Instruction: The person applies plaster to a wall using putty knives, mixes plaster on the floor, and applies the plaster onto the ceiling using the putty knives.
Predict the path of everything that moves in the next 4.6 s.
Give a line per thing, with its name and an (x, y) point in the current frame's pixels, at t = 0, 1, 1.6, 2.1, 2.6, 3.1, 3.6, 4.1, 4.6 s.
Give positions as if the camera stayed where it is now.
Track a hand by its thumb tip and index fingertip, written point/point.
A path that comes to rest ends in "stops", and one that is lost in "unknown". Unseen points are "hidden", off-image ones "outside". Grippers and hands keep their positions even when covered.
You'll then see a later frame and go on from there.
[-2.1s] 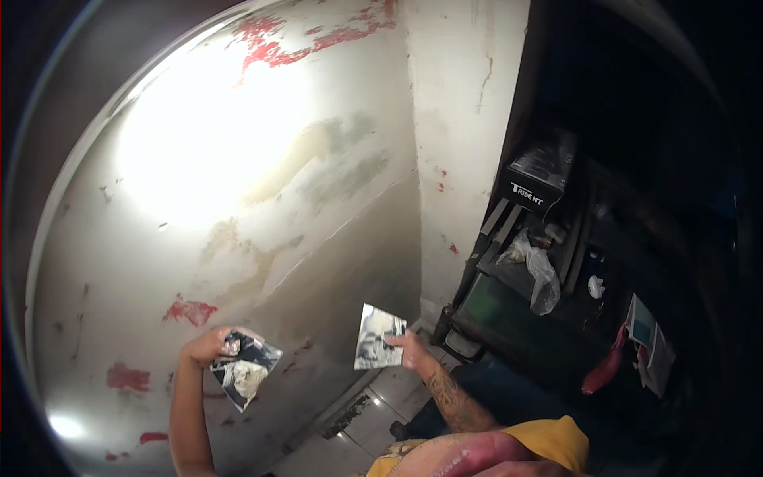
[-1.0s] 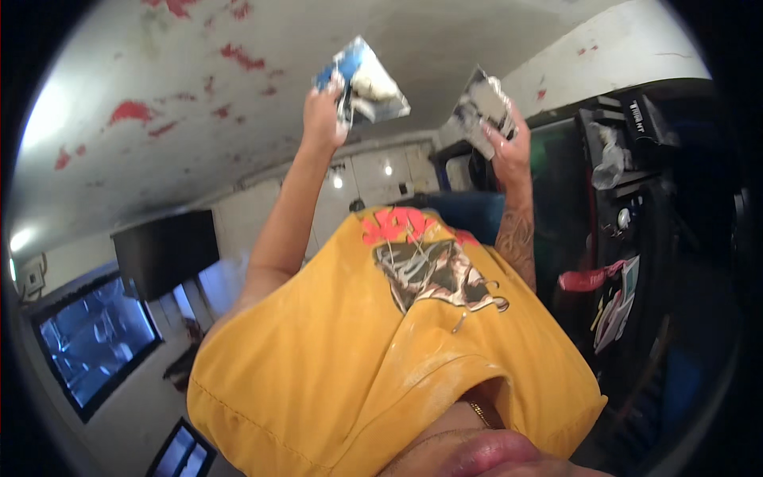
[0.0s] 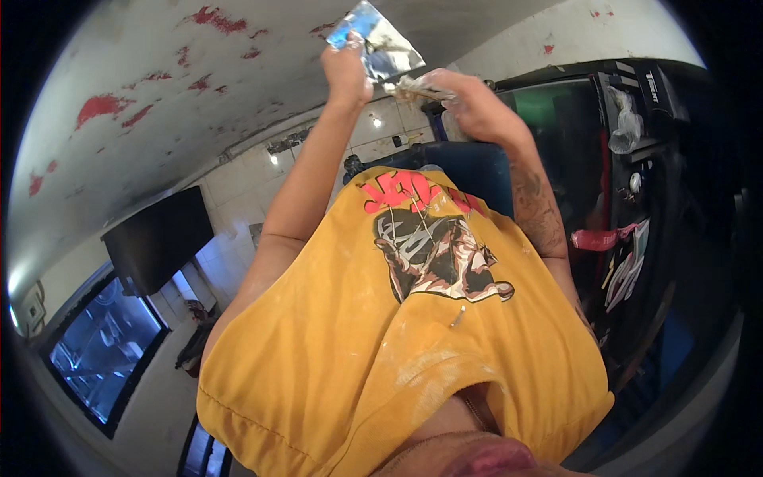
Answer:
steel putty knife blade: (378, 45) outside outside outside outside (393, 24) (465, 82) (447, 86) outside
steel putty knife blade: (420, 88) outside outside outside (570, 4) (563, 48) (516, 98) (515, 115) (499, 97)
left hand: (357, 35)/(363, 35) outside outside outside outside (372, 3)/outside (446, 52)/(451, 42) (423, 65)/(435, 43) outside
right hand: (450, 105)/(430, 81) outside/(589, 1) outside outside (563, 20)/(582, 7) (575, 73)/(582, 60) (530, 80)/(499, 48) (528, 93)/(517, 63) (515, 102)/(510, 86)

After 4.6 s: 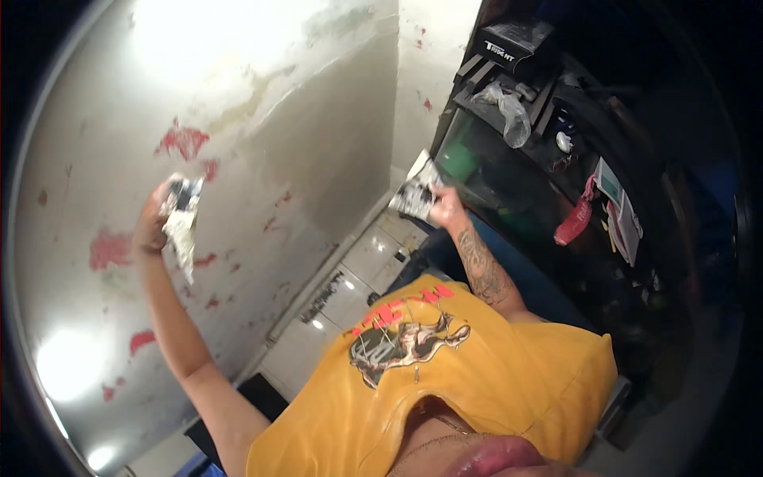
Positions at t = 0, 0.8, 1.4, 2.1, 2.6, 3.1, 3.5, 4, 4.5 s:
steel putty knife blade: (182, 224) (158, 250) (157, 258) stops
steel putty knife blade: (417, 187) (401, 39) (394, 37) (364, 44) (353, 71) (368, 52) (357, 78) (403, 34) (349, 50)
left hand: (173, 194)/(185, 183) (153, 224)/(156, 229) (149, 233)/(150, 239) (147, 238)/(150, 242) (149, 229)/(150, 230) (149, 231)/(150, 233) stops
right hand: (429, 181)/(419, 170) (398, 50)/(405, 37) (389, 45)/(400, 32) (359, 54)/(369, 38) (350, 88)/(361, 67) (361, 68)/(370, 53) (353, 91)/(364, 73) (393, 45)/(406, 31) (338, 66)/(356, 46)

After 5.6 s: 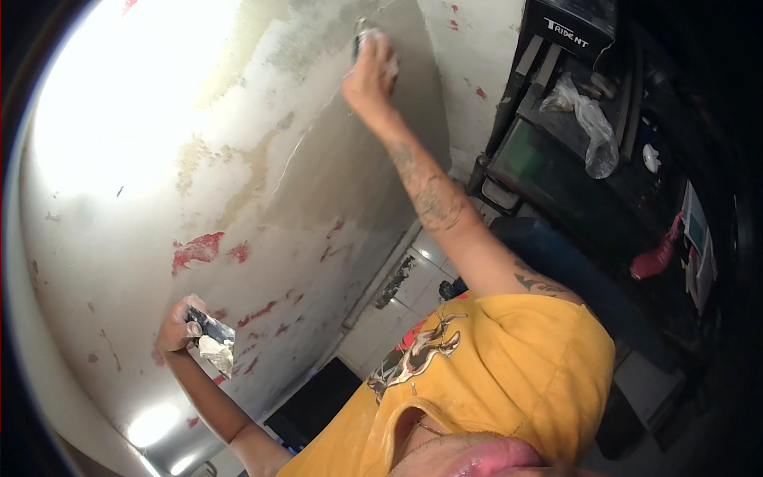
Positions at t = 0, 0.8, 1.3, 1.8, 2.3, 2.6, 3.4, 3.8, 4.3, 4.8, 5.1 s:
steel putty knife blade: (213, 340) (212, 344) (213, 341) (214, 339) (261, 275) (293, 300) (317, 301) (332, 288) (349, 279) (262, 316) (248, 345)
steel putty knife blade: (360, 42) (389, 42) (405, 60) (377, 30) (353, 231) (339, 275) (360, 270) (380, 290) (386, 266) (474, 52) (399, 19)
left hand: (196, 331)/(197, 319) (195, 331)/(197, 320) (195, 332)/(196, 320) (194, 328)/(197, 315) (236, 293)/(227, 272) (278, 312)/(274, 303) (300, 310)/(300, 304) (317, 293)/(321, 286) (335, 289)/(331, 281) (244, 317)/(241, 294) (232, 332)/(238, 315)
right hand: (354, 65)/(365, 36) (382, 64)/(396, 42) (396, 87)/(405, 61) (367, 56)/(382, 29) (381, 243)/(363, 202) (368, 290)/(335, 255) (391, 268)/(350, 269) (392, 294)/(368, 298) (409, 275)/(372, 235) (468, 61)/(461, 36) (415, 39)/(416, 16)

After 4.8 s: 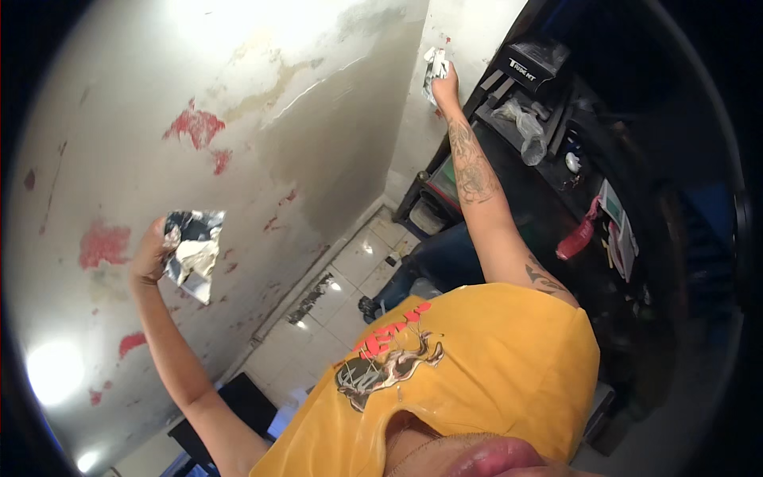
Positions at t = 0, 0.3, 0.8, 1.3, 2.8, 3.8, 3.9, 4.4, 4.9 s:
steel putty knife blade: (194, 250) (172, 279) (175, 277) (174, 283) (176, 274) stops
steel putty knife blade: (435, 75) (389, 38) (402, 62) (391, 40) (345, 68) (384, 41) (360, 53) (417, 45) (373, 40)
left hand: (178, 244)/(182, 221) (161, 254)/(169, 246) (159, 257)/(165, 246) (160, 268)/(163, 253) (162, 255)/(167, 249) stops
right hand: (428, 80)/(429, 62) (395, 55)/(402, 39) (393, 77)/(407, 59) (382, 53)/(397, 36) (338, 85)/(354, 65) (373, 58)/(387, 45) (356, 67)/(369, 52) (406, 59)/(419, 44) (363, 58)/(378, 42)

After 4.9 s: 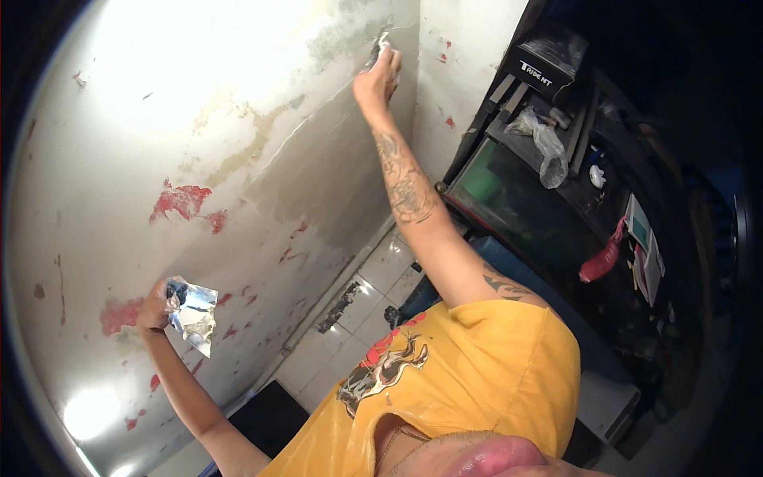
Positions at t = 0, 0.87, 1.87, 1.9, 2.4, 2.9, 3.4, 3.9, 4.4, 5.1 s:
steel putty knife blade: (193, 314) (280, 269) (194, 327) (193, 328) (198, 322) (193, 323) (191, 323) (189, 325) (188, 327) (270, 287)
steel putty knife blade: (378, 48) (328, 265) (422, 49) (419, 49) (377, 61) (407, 64) (379, 50) (429, 61) (367, 79) (319, 282)
left hand: (179, 301)/(183, 286) (262, 286)/(253, 274) (173, 319)/(180, 299) (173, 321)/(180, 300) (177, 314)/(181, 288) (174, 318)/(177, 293) (170, 313)/(174, 293) (167, 320)/(172, 297) (167, 322)/(172, 300) (254, 304)/(245, 290)
right hand: (370, 70)/(385, 50) (346, 272)/(312, 261) (423, 56)/(426, 38) (419, 57)/(421, 39) (377, 81)/(386, 57) (405, 81)/(416, 59) (370, 71)/(387, 50) (416, 77)/(431, 58) (357, 99)/(373, 77) (340, 301)/(314, 267)

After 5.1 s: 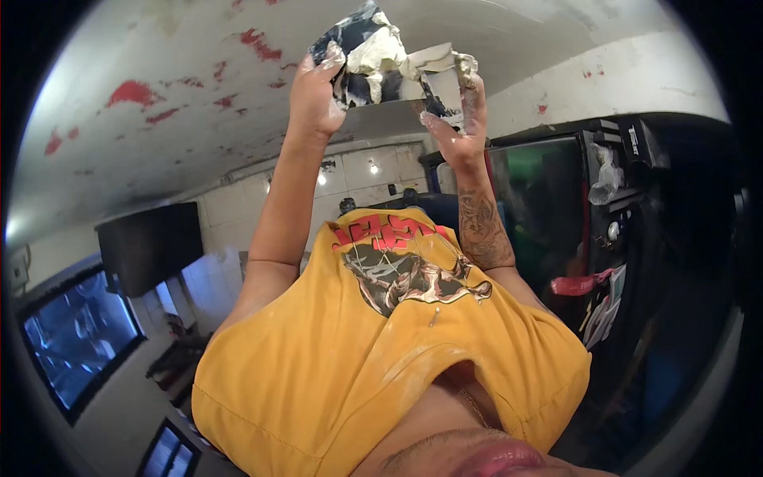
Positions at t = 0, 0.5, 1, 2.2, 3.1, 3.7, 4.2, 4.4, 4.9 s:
steel putty knife blade: (367, 57) (352, 73) (361, 79) (215, 47) (206, 51) (204, 50) (205, 49) (199, 49) (329, 59)
steel putty knife blade: (439, 83) (430, 105) (427, 111) (561, 29) (564, 31) (585, 66) (549, 20) (494, 5) (402, 63)
left hand: (338, 57)/(339, 42) (321, 69)/(321, 58) (348, 67)/(346, 61) (203, 26)/(223, 21) (202, 29)/(217, 25) (198, 27)/(217, 19) (200, 26)/(214, 23) (192, 30)/(214, 16) (302, 65)/(299, 44)
right hand: (434, 114)/(451, 70) (445, 124)/(426, 95) (422, 126)/(402, 110) (541, 29)/(562, 29) (546, 30)/(567, 33) (570, 64)/(587, 69) (531, 21)/(555, 25) (480, 11)/(509, 8) (404, 101)/(419, 46)

